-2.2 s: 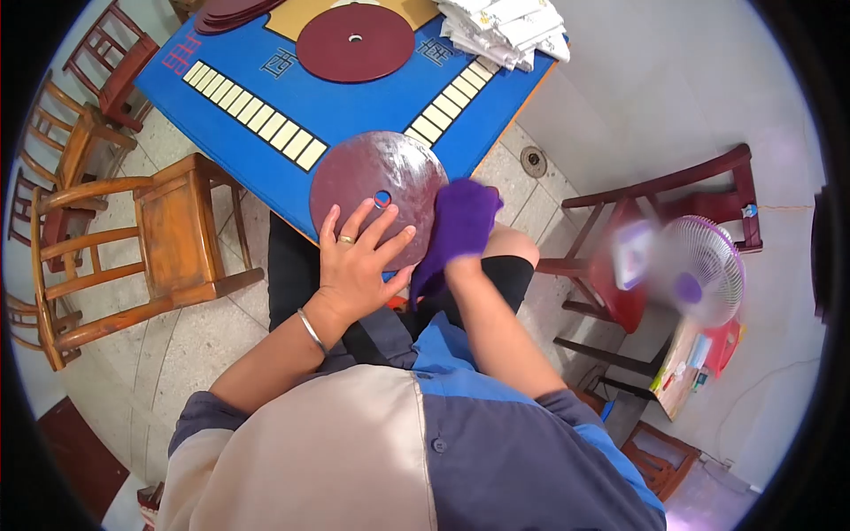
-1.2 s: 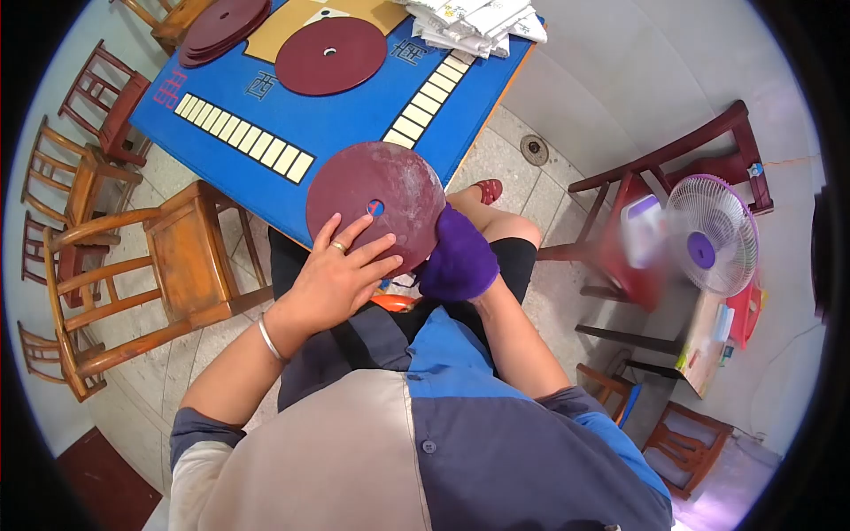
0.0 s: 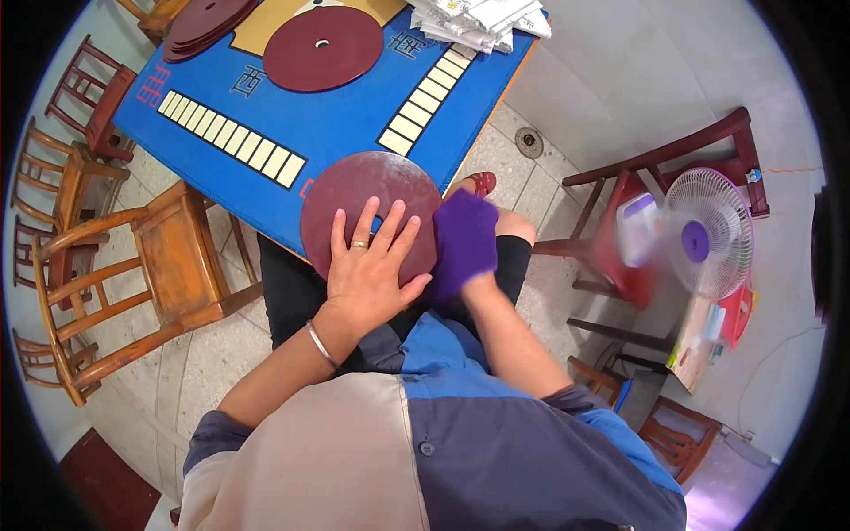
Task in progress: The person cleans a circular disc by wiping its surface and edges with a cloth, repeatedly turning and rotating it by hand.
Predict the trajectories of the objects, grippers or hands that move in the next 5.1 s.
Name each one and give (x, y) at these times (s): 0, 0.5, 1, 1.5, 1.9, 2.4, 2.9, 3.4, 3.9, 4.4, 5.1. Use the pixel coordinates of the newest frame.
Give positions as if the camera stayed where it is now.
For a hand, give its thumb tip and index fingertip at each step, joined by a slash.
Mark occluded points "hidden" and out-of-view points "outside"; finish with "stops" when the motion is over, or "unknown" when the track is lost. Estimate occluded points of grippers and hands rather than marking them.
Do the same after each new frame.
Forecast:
purple cloth: (464, 242) (455, 209) (452, 232) (451, 253) (484, 212) (481, 242) (445, 239) (434, 239) (401, 244) (396, 186) (411, 190)
left hand: (421, 278)/(415, 221) (420, 278)/(414, 220) (420, 280)/(413, 221) (421, 278)/(413, 220) (425, 282)/(415, 222) (396, 308)/(410, 249) (390, 277)/(371, 213) (389, 278)/(367, 211) (388, 283)/(345, 200) (396, 281)/(345, 202) (394, 278)/(344, 201)
right hand: (436, 227)/(438, 217) (430, 197)/(430, 179) (431, 220)/(435, 198) (427, 231)/(442, 196) (446, 194)/(461, 180) (460, 236)/(455, 223) (415, 236)/(417, 227) (407, 236)/(406, 229) (379, 255)/(378, 243) (378, 190)/(378, 179) (406, 189)/(398, 179)

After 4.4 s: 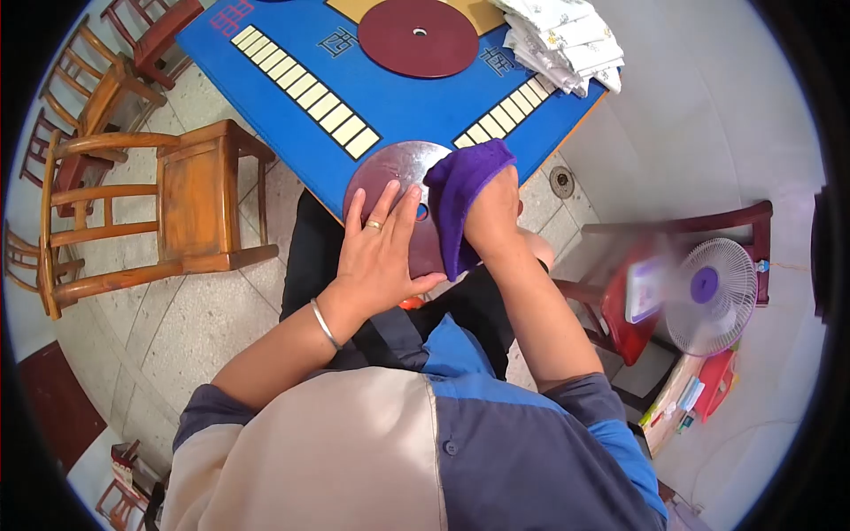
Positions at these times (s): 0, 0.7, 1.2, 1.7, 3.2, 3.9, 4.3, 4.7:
maroon disc with center hole: (418, 211) (419, 211) (418, 213) (434, 237) (411, 207) stops
purple cloth: (461, 190) (471, 197) (478, 197) (485, 252) (468, 202) (421, 136) (418, 133) (387, 142)
left hand: (435, 279)/(416, 190) (434, 276)/(415, 188) (350, 240)/(331, 207) (389, 222)/(401, 194) (387, 198)/(380, 156) (430, 291)/(440, 258) (425, 284)/(440, 258) (424, 284)/(439, 257)
right hand: (443, 188)/(446, 178) (467, 195)/(463, 184) (461, 192)/(461, 182) (454, 265)/(451, 239) (444, 207)/(441, 196) (429, 142)/(425, 134) (424, 152)/(425, 148) (397, 161)/(399, 154)

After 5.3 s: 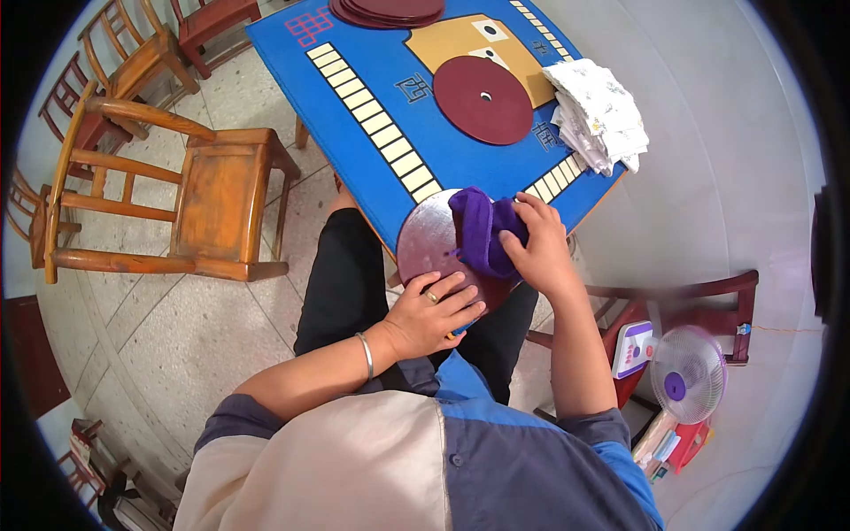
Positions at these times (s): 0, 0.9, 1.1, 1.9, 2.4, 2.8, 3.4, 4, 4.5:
maroon disc with center hole: (458, 254) (459, 254) (459, 255) (458, 256) (460, 255) (459, 255) (460, 255) (473, 263) (489, 270)
purple cloth: (486, 232) (479, 243) (481, 239) (488, 221) (482, 209) (498, 246) (487, 239) (541, 273) (563, 293)
left hand: (459, 331)/(479, 308) (458, 333)/(476, 311) (459, 331)/(478, 308) (461, 328)/(477, 309) (460, 331)/(479, 311) (460, 331)/(478, 308) (460, 329)/(480, 306) (404, 304)/(459, 287) (433, 321)/(467, 297)
right hand: (513, 230)/(516, 211) (415, 236)/(417, 231) (409, 232)/(413, 219) (432, 203)/(439, 194) (477, 200)/(486, 194) (443, 239)/(452, 230) (423, 232)/(426, 223) (548, 245)/(547, 244) (571, 267)/(570, 264)

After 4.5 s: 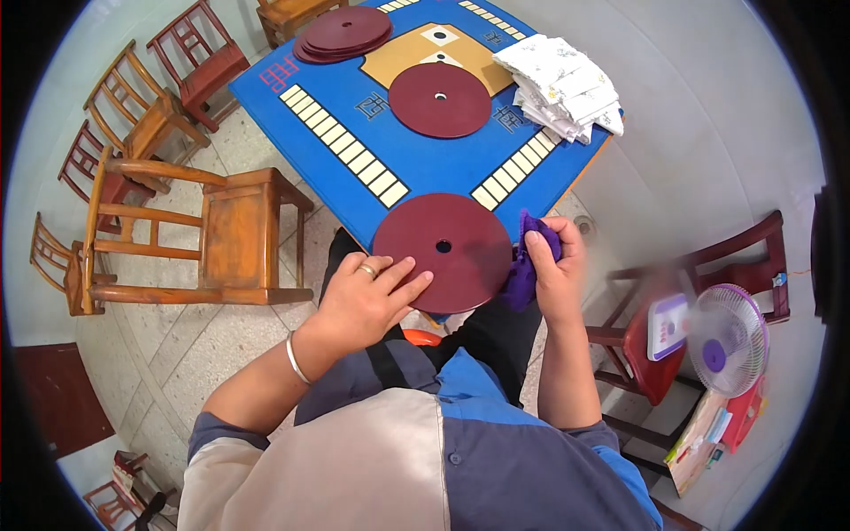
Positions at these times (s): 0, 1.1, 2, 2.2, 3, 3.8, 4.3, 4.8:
purple cloth: (527, 260) (475, 247) (471, 243) (470, 219) (460, 222) (459, 238) (476, 209) (462, 257)
left hand: (402, 306)/(427, 278) (427, 328)/(446, 310) (417, 317)/(437, 303) (420, 315)/(440, 304) (419, 316)/(438, 302) (418, 313)/(438, 302) (421, 313)/(439, 301) (379, 236)/(363, 199)
right hand: (528, 232)/(530, 229) (459, 238)/(467, 222) (403, 258)/(403, 250) (415, 212)/(418, 207) (389, 202)/(392, 196) (386, 231)/(388, 224) (470, 192)/(480, 187) (460, 238)/(467, 234)

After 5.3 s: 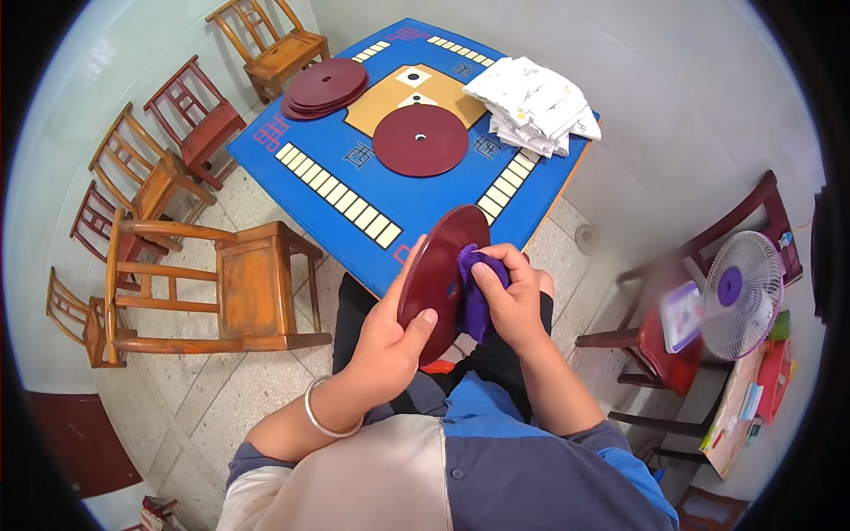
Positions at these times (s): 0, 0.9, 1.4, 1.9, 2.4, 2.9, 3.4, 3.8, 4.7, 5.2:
maroon disc with center hole: (445, 284) (422, 283) (417, 288) (425, 287) (439, 261) (451, 252) (447, 249) (433, 254) (416, 244) (425, 251)
purple cloth: (478, 288) (449, 289) (451, 279) (461, 251) (426, 283) (445, 283) (441, 275) (455, 248) (469, 296) (504, 297)
left hand: (432, 309)/(427, 248) (414, 327)/(412, 274) (404, 335)/(402, 284) (424, 336)/(421, 271) (436, 307)/(441, 272) (469, 313)/(468, 270) (468, 318)/(453, 257) (433, 301)/(424, 244) (414, 296)/(398, 237) (423, 304)/(416, 239)
right hand: (471, 269)/(470, 261) (434, 235)/(438, 229) (446, 220)/(438, 223) (449, 235)/(448, 228) (423, 284)/(426, 269) (435, 301)/(440, 281) (431, 309)/(434, 291) (467, 204)/(455, 204) (516, 252)/(481, 243) (469, 298)/(465, 275)

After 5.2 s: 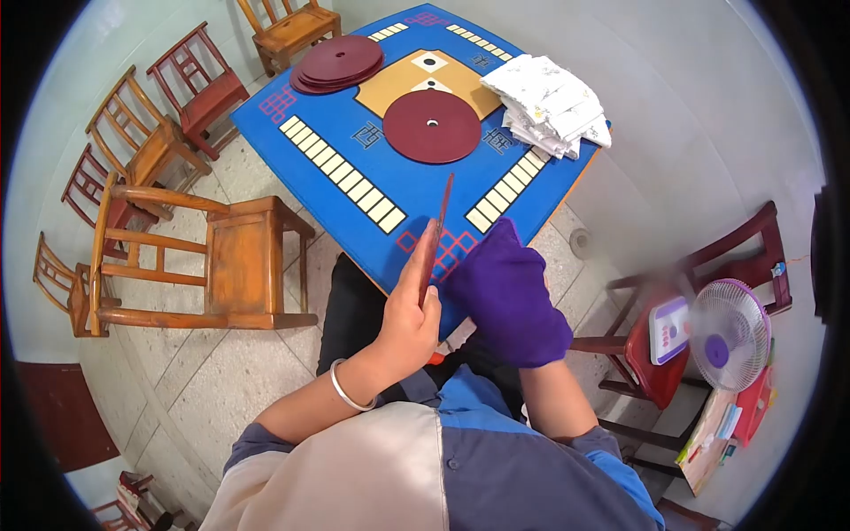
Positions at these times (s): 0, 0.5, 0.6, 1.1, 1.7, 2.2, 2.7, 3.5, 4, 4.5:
maroon disc with center hole: (436, 240) (441, 236) (442, 236) (449, 242) (451, 257) (442, 252) (436, 254) (446, 249) (469, 257) (490, 256)
purple cloth: (509, 295) (479, 324) (481, 318) (497, 297) (510, 232) (498, 269) (527, 251) (508, 252) (540, 259) (562, 256)
left hand: (428, 296)/(428, 227) (469, 298)/(432, 234) (475, 299)/(437, 234) (472, 309)/(451, 249) (437, 310)/(442, 249) (430, 303)/(437, 237) (399, 277)/(428, 237) (447, 258)/(447, 247) (466, 263)/(464, 253) (471, 264)/(472, 254)
right hand: (473, 293)/(471, 268) (442, 317)/(447, 290) (441, 316)/(441, 288) (458, 289)/(457, 258) (475, 223)/(470, 190) (465, 251)/(461, 210) (484, 251)/(467, 220) (467, 270)/(449, 236) (499, 273)/(479, 238) (521, 269)/(498, 234)

